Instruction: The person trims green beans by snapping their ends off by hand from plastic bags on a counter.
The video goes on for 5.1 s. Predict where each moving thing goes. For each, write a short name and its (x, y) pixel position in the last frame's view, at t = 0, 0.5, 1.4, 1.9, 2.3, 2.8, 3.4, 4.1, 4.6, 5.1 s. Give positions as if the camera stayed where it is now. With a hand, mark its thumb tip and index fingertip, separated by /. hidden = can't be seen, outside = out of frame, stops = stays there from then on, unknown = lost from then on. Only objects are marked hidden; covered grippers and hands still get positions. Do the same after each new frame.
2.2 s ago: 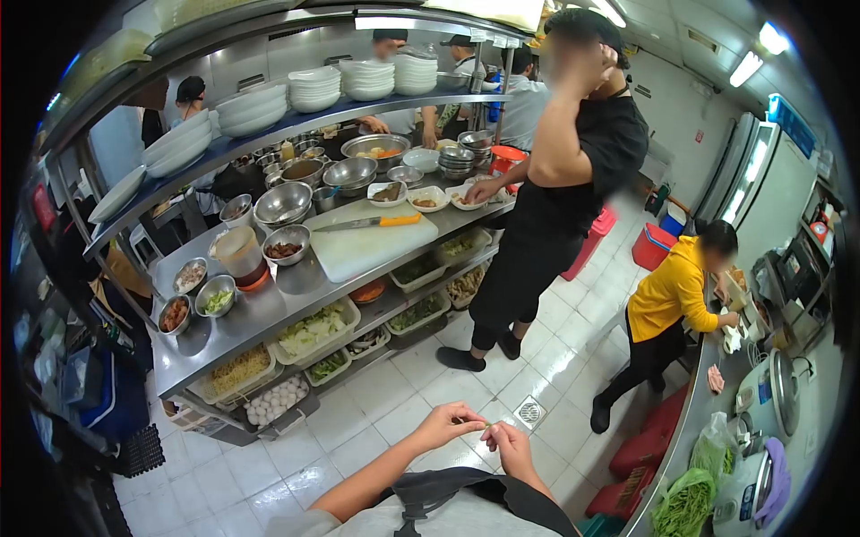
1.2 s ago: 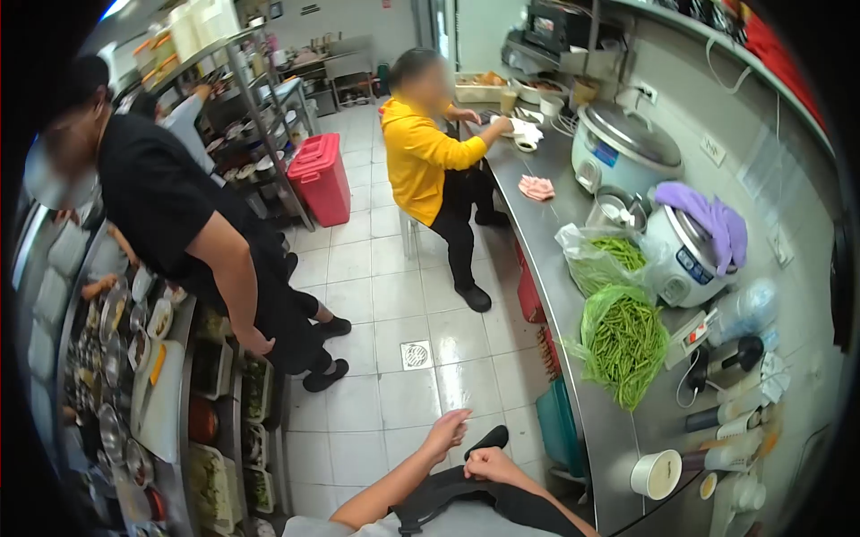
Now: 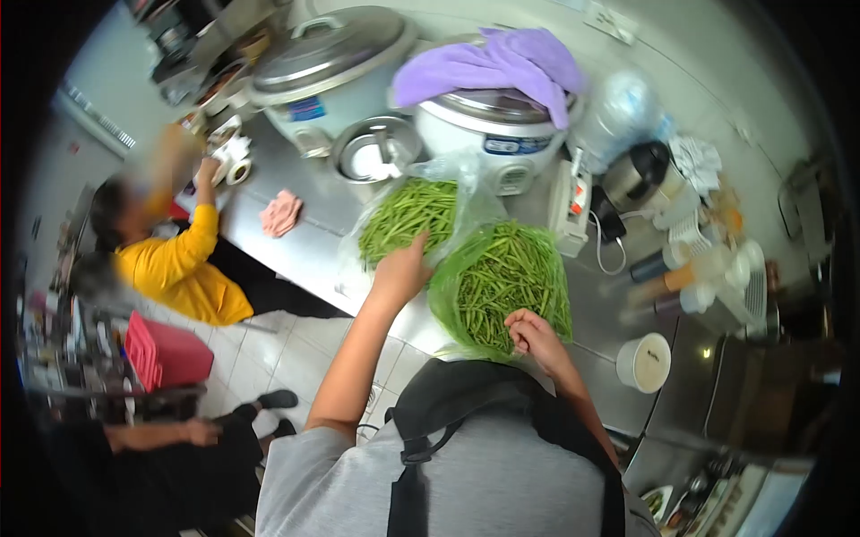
green bean: hidden hidden (528, 300) (520, 308) (512, 290) (508, 302) hidden hidden hidden hidden
green bean: hidden hidden hidden hidden hidden hidden hidden (538, 279) (536, 278) (517, 285)
left hand: (433, 276)/(423, 236) (503, 264)/(510, 244) (513, 300)/(524, 293) (504, 312)/(518, 302) (512, 293)/(518, 288) (507, 297)/(508, 298) (439, 216)/(437, 197) (531, 279)/(539, 273) (527, 280)/(531, 278) (521, 277)/(519, 289)
right hand: (513, 325)/(506, 322) (522, 300)/(517, 291) (531, 305)/(526, 319) (530, 313)/(515, 325) (528, 305)/(510, 319) (530, 297)/(515, 308) (534, 266)/(531, 264) (540, 287)/(546, 293) (556, 274)/(549, 278) (519, 290)/(507, 293)

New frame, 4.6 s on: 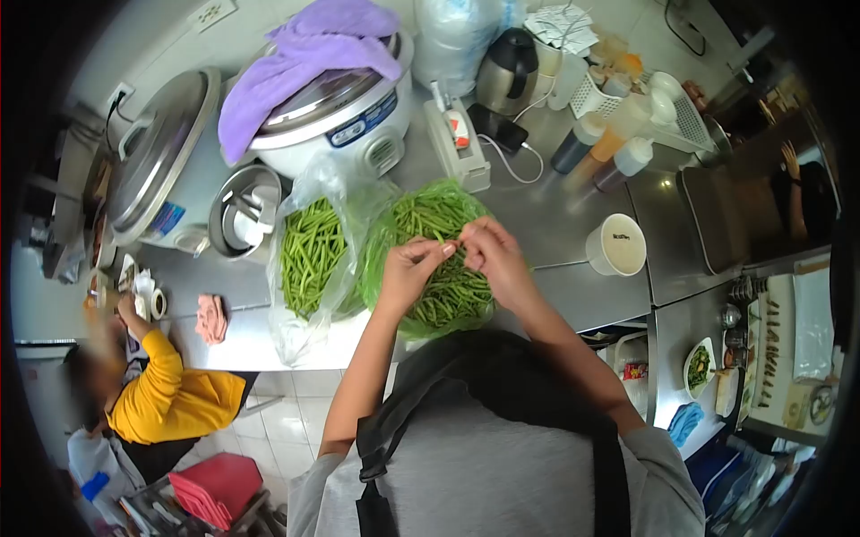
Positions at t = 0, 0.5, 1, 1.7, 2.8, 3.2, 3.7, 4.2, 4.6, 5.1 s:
green bean: (454, 244) (440, 262) (432, 293) hidden hidden hidden hidden hidden hidden hidden
green bean: hidden hidden hidden hidden (450, 273) (428, 260) (431, 282) (423, 278) (408, 257) hidden
left hand: (447, 250)/(450, 246) (438, 253)/(445, 264) (425, 273)/(423, 301) (309, 260)/(291, 253) (438, 276)/(440, 258) (436, 268)/(441, 271) (421, 270)/(429, 276) (431, 277)/(430, 272) (407, 272)/(403, 270) (352, 276)/(339, 255)
right hand: (471, 230)/(467, 238) (444, 266)/(435, 275) (444, 299)/(442, 297) (435, 222)/(432, 224) (459, 275)/(472, 283) (460, 257)/(452, 263) (441, 285)/(440, 303) (447, 260)/(444, 278) (456, 235)/(459, 247) (443, 252)/(445, 243)

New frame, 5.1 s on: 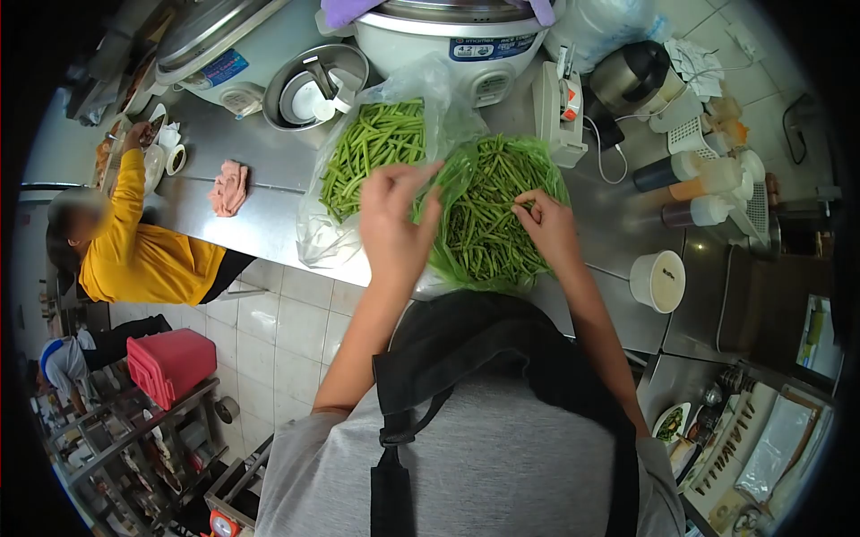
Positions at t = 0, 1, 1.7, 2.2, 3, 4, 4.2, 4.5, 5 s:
green bean: hidden (524, 234) (516, 243) (500, 231) (503, 220) (408, 155) hidden hidden hidden
left hand: (432, 193)/(432, 164) (508, 234)/(519, 221) (499, 249)/(508, 237) (499, 210)/(513, 214) (504, 221)/(510, 218) (421, 158)/(418, 149) (371, 154)/(365, 133) (488, 230)/(501, 214) (450, 202)/(450, 164)
right hand: (518, 209)/(523, 202) (532, 244)/(538, 246) (530, 248)/(529, 266) (512, 242)/(497, 249) (526, 226)/(515, 242) (512, 215)/(505, 207) (512, 186)/(509, 183) (511, 119)/(510, 115) (510, 114)/(515, 109)

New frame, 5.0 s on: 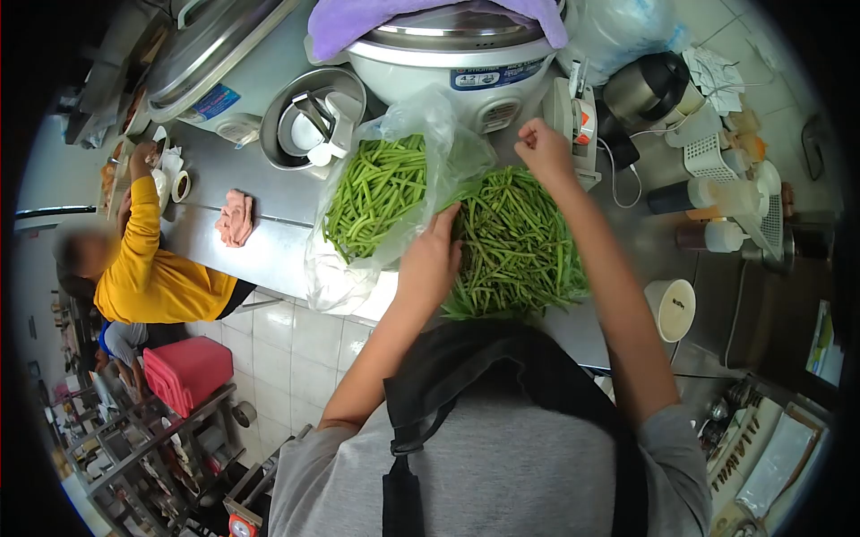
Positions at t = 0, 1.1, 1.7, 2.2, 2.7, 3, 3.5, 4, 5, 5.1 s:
green bean: hidden (514, 272) (511, 280) (506, 275) (509, 282) (508, 289) (489, 276) (489, 288) hidden hidden
left hand: (456, 247)/(455, 208) (492, 271)/(503, 260) (501, 286)/(507, 275) (502, 282)/(506, 266) (494, 291)/(502, 279) (499, 294)/(502, 284) (489, 267)/(498, 261) (477, 287)/(482, 284) (472, 275)/(477, 254) (465, 267)/(461, 244)
right hand: (519, 142)/(524, 136) (526, 285)/(534, 280) (525, 280)/(516, 290) (533, 270)/(523, 282) (516, 283)/(514, 294) (523, 286)/(512, 302) (509, 288)/(492, 297) (510, 279)/(501, 287) (510, 255)/(506, 244) (492, 258)/(489, 238)

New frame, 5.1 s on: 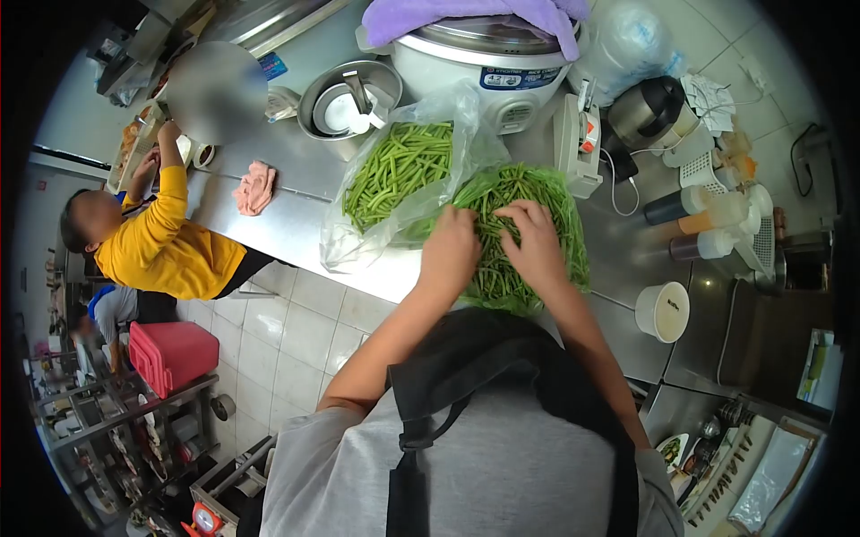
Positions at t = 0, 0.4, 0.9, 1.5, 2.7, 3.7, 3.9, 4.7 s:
green plastic bag of beans: (505, 239) (513, 238) (518, 235) stops
green bean: hidden hidden hidden hidden hidden (548, 230) (550, 225) (521, 259)
left hand: (478, 239)/(477, 217) (455, 238)/(436, 217) (478, 217)/(461, 216) (458, 195)/(474, 198) (451, 229)/(455, 202) (529, 221)/(535, 209) (528, 225)/(533, 214) (523, 237)/(519, 235)
right hand: (503, 233)/(502, 214) (508, 246)/(511, 220) (498, 250)/(498, 225) (502, 248)/(516, 214) (542, 233)/(541, 226) (556, 248)/(558, 249) (563, 241)/(563, 245) (529, 267)/(514, 286)

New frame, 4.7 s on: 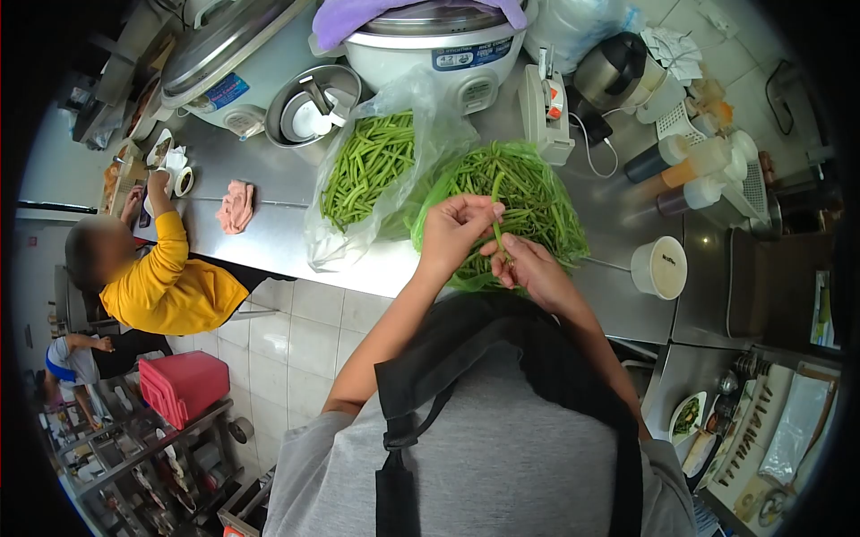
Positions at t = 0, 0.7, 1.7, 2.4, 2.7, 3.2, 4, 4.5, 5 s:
green bean: (497, 231) (493, 210) (516, 203) (507, 215) (517, 239) (531, 278) (602, 395) (583, 393) hidden
left hand: (495, 208)/(492, 207) (483, 209)/(480, 204) (516, 208)/(518, 195) (523, 222)/(522, 213) (522, 245)/(530, 231) (541, 278)/(544, 267) (609, 386)/(605, 377) (586, 388)/(583, 387) (517, 247)/(506, 232)
right hand: (506, 237)/(494, 259) (542, 205)/(531, 216) (541, 204)/(547, 200) (536, 197)/(537, 200) (548, 234)/(540, 242) (574, 271)/(556, 284) (601, 420)/(585, 423) (629, 413)/(624, 417) (627, 393)/(632, 399)

